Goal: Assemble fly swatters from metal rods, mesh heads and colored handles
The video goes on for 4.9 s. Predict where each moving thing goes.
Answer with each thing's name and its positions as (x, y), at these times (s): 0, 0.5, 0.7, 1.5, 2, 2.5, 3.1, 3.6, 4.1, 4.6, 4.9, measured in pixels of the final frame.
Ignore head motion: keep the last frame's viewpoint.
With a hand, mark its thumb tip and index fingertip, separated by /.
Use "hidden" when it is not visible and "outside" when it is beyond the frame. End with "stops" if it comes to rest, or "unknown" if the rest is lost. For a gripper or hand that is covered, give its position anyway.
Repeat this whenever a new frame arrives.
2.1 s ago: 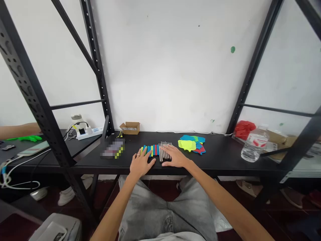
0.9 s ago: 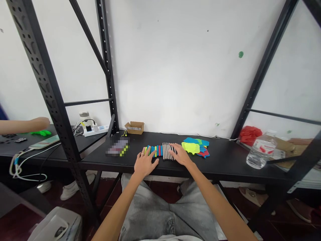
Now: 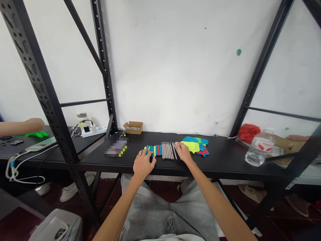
yellow mesh swatter head: (192, 146) (192, 146) (192, 146) (192, 146) (192, 146) (192, 146) (192, 146) (192, 146) (185, 144) stops
yellow handle grip: (145, 148) (144, 148) (143, 148) (133, 147) (143, 147) stops
left hand: (153, 157)/(153, 154) (152, 156)/(152, 154) (152, 157)/(153, 155) (137, 152)/(135, 148) (152, 155)/(150, 149) (153, 156)/(152, 151) (153, 156)/(152, 151) (152, 155)/(151, 150) (150, 153)/(149, 149) (150, 154)/(149, 150) (150, 154)/(150, 151)
right hand: (176, 142)/(174, 145) (176, 144)/(174, 145) (176, 144)/(174, 145) (178, 143)/(175, 145) (178, 143)/(175, 145) (179, 145)/(177, 145) (179, 146)/(176, 146) (182, 143)/(181, 141) (186, 147)/(195, 139) (188, 145)/(193, 138) (188, 146)/(194, 141)

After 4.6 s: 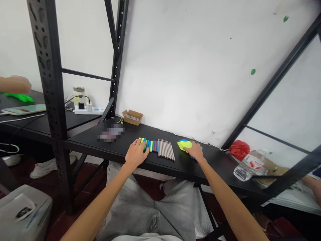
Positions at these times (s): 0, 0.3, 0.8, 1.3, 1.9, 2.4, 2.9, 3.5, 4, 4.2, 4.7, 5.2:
yellow mesh swatter head: (186, 145) (187, 144) (188, 143) (188, 143) (188, 143) (188, 143) (194, 141) (209, 140) (191, 132) (183, 124) (174, 120) (177, 119)
metal rod: hidden hidden (162, 147) (162, 147) (162, 148) (163, 148) (165, 148) (160, 143) (171, 146) (171, 143) (164, 144) (166, 144)
left hand: (147, 148)/(146, 144) (147, 147)/(147, 145) (165, 160)/(165, 157) (164, 158)/(163, 159) (163, 159)/(162, 159) (160, 158)/(162, 151) (162, 150)/(159, 144) (164, 155)/(162, 148) (170, 149)/(164, 159) (170, 146)/(165, 158) (165, 142)/(163, 154) (166, 143)/(163, 155)
right hand: (184, 147)/(191, 142) (184, 148)/(191, 144) (185, 149)/(190, 144) (185, 148)/(190, 144) (185, 148)/(189, 144) (185, 148)/(189, 144) (189, 145)/(193, 141) (203, 145)/(197, 143) (191, 135)/(183, 134) (183, 127)/(175, 127) (180, 122)/(170, 127) (179, 123)/(170, 129)

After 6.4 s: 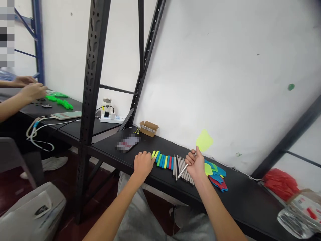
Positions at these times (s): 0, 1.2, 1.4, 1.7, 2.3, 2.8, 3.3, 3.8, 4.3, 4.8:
yellow mesh swatter head: (204, 141) (220, 131) (218, 130) (215, 128) (196, 130) (193, 129) (189, 127) (195, 146) (186, 148) (187, 149)
metal rod: (186, 167) (189, 153) (188, 154) (185, 153) (179, 154) (181, 147) (177, 147) (185, 147) (173, 147) (175, 148)
yellow handle grip: (156, 155) (177, 162) (175, 162) (175, 162) (173, 162) (172, 161) (172, 156) (179, 146) (164, 145) (166, 147)
yellow handle grip: (153, 155) (135, 146) (135, 146) (135, 146) (135, 146) (135, 146) (135, 146) (135, 146) (135, 146) (139, 147)
left hand: (154, 158)/(150, 160) (173, 167)/(175, 170) (172, 168)/(173, 170) (172, 168)/(171, 171) (172, 167)/(171, 171) (172, 165)/(171, 171) (172, 163)/(173, 166) (175, 170)/(177, 172) (176, 172)/(177, 176) (144, 151)/(144, 147)
right hand: (198, 145)/(195, 153) (202, 133)/(206, 142) (200, 133)/(205, 142) (198, 131)/(202, 140) (180, 138)/(184, 149) (178, 140)/(181, 149) (171, 159)/(170, 156) (181, 145)/(181, 147) (169, 140)/(169, 142) (203, 158)/(206, 160)

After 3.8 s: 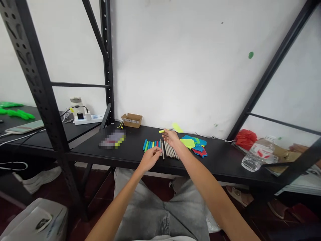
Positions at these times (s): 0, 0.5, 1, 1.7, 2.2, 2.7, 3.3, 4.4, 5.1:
yellow mesh swatter head: (177, 128) (170, 132) stops
yellow mesh swatter head: (188, 143) (188, 143) (188, 143) (185, 143) (187, 138) (185, 140) (183, 139) (187, 136) (182, 139)
metal rod: (168, 131) (158, 133) stops
metal rod: (163, 150) (163, 150) (163, 150) (163, 150) (163, 150) (163, 150) (163, 150) (165, 144) (170, 155)
yellow handle grip: (162, 131) (149, 134) stops
yellow handle grip: (119, 141) (119, 141) (123, 141) (129, 140) (135, 146) (143, 147) stops
left hand: (160, 152)/(162, 154) (160, 154)/(162, 157) (128, 144)/(128, 140) (128, 147)/(128, 143) (135, 149)/(135, 145) (161, 155)/(159, 156) (163, 158)/(161, 161) (153, 149)/(153, 155) (157, 156)/(157, 156)
right hand: (163, 129)/(164, 131) (152, 128)/(153, 130) (185, 136)/(188, 137) (185, 146)/(191, 144) (185, 139)/(187, 141) (183, 140)/(183, 140) (181, 141)/(182, 140) (183, 141)/(187, 140) (181, 144)/(183, 140)

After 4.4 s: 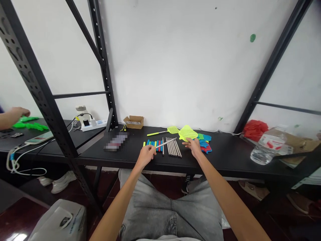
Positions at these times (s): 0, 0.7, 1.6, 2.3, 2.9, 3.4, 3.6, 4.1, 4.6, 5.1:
metal rod: (166, 143) (172, 153) (166, 141) (170, 143) stops
left hand: (154, 149)/(155, 154) (159, 155)/(159, 155) (159, 150)/(159, 152) stops
right hand: (185, 138)/(189, 136) (183, 141)/(186, 137) (188, 136)/(190, 139) (189, 136)/(188, 143) (188, 138)/(190, 143) (189, 138)/(192, 144) (189, 137)/(191, 143) (186, 139)/(189, 144) (185, 138)/(192, 133) (185, 138)/(192, 133)

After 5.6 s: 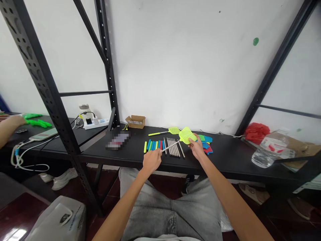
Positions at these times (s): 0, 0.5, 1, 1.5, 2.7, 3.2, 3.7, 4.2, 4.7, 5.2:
yellow mesh swatter head: (187, 136) (184, 137) (188, 136) (190, 136) (192, 136) (190, 136) (185, 137) (182, 137) (175, 130) (174, 129)
metal rod: (171, 145) (169, 145) (169, 142) (171, 140) (172, 138) (170, 141) (169, 143) (167, 142) (162, 133) (163, 131)
yellow handle grip: (145, 147) (145, 147) (145, 147) (147, 145) (155, 142) (154, 144) (156, 148) (156, 146) (152, 136) (155, 134)
left hand: (160, 151)/(160, 156) (160, 150)/(160, 155) (156, 145)/(157, 146) (144, 149)/(143, 151) (149, 145)/(149, 146) (148, 144)/(148, 145) (154, 151)/(153, 149) (151, 147)/(151, 149) (146, 136)/(147, 137) (150, 134)/(150, 134)
right hand: (189, 138)/(193, 134) (186, 139)/(191, 136) (188, 138)/(193, 136) (189, 138)/(194, 137) (190, 138)/(197, 137) (190, 138)/(196, 137) (186, 139)/(191, 136) (186, 139)/(186, 139) (187, 136)/(187, 135) (186, 139)/(185, 138)

